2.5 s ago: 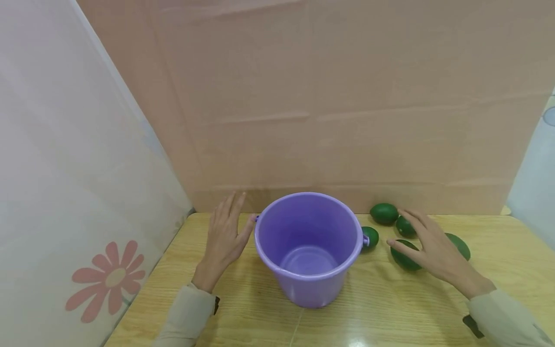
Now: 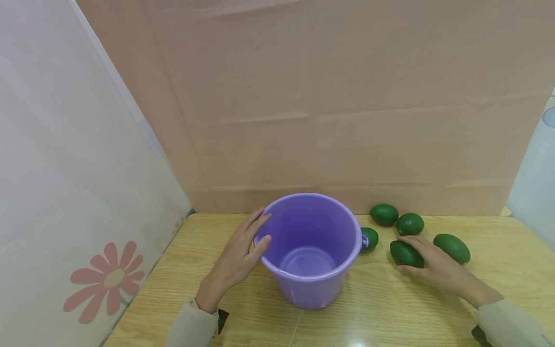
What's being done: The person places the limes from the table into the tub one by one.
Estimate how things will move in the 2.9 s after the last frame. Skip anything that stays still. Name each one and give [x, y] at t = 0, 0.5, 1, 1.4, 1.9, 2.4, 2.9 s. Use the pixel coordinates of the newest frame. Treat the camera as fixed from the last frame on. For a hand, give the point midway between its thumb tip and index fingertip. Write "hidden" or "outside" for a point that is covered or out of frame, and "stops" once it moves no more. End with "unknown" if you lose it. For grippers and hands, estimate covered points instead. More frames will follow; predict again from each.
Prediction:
green lime: [407, 255] [406, 255] [404, 256] [400, 257] [393, 250] [391, 240] [387, 230]
right hand: [406, 255] [407, 256] [406, 258] [402, 259] [394, 253] [395, 244] [393, 234]

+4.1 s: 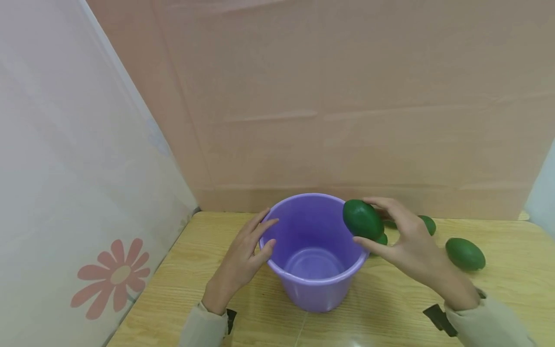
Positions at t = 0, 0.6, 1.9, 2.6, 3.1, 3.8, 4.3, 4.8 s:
green lime: [363, 220] [350, 224] [341, 233] [339, 235] [305, 265] stops
right hand: [365, 224] [350, 229] [340, 236] [339, 237] [339, 235] [341, 237] [351, 234] [368, 230]

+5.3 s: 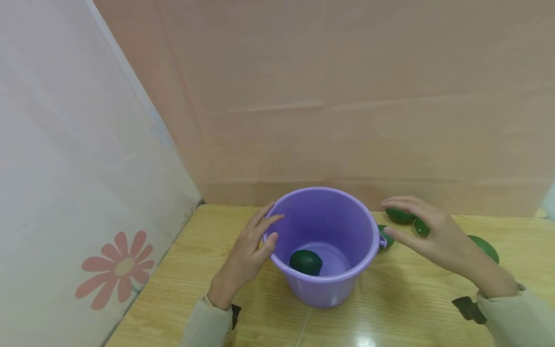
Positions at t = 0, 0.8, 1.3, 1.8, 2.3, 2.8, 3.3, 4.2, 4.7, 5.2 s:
right hand: [392, 223] [393, 225] [389, 230] [383, 234] [383, 235] [385, 240] [386, 241] [383, 247] [384, 249] [389, 243]

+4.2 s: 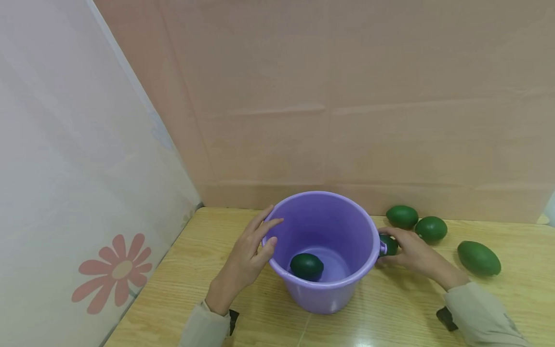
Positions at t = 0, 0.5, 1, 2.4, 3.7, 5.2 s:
green lime: [388, 245] [389, 247] [391, 244] [396, 223] [390, 214] [358, 219]
right hand: [383, 251] [384, 254] [388, 248] [402, 226] [398, 220] [363, 227]

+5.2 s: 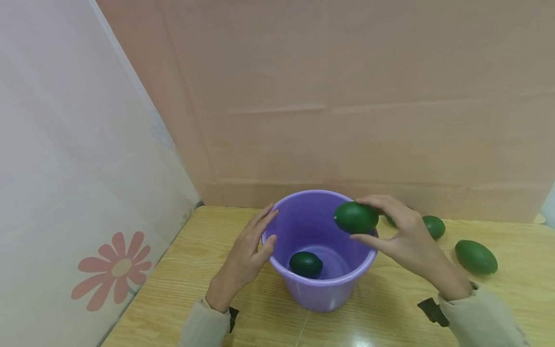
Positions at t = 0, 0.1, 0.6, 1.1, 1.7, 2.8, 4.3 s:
green lime: [356, 218] [355, 218] [345, 220] [339, 224] [335, 231] [345, 262] [345, 262]
right hand: [362, 225] [360, 225] [348, 227] [339, 230] [335, 235] [331, 238] [387, 214]

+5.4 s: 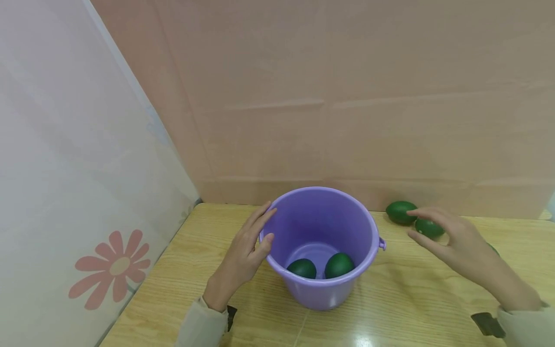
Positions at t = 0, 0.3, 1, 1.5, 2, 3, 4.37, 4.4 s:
right hand: [417, 227] [428, 231] [454, 237] [465, 240] [471, 247] [480, 258] [473, 257] [473, 257]

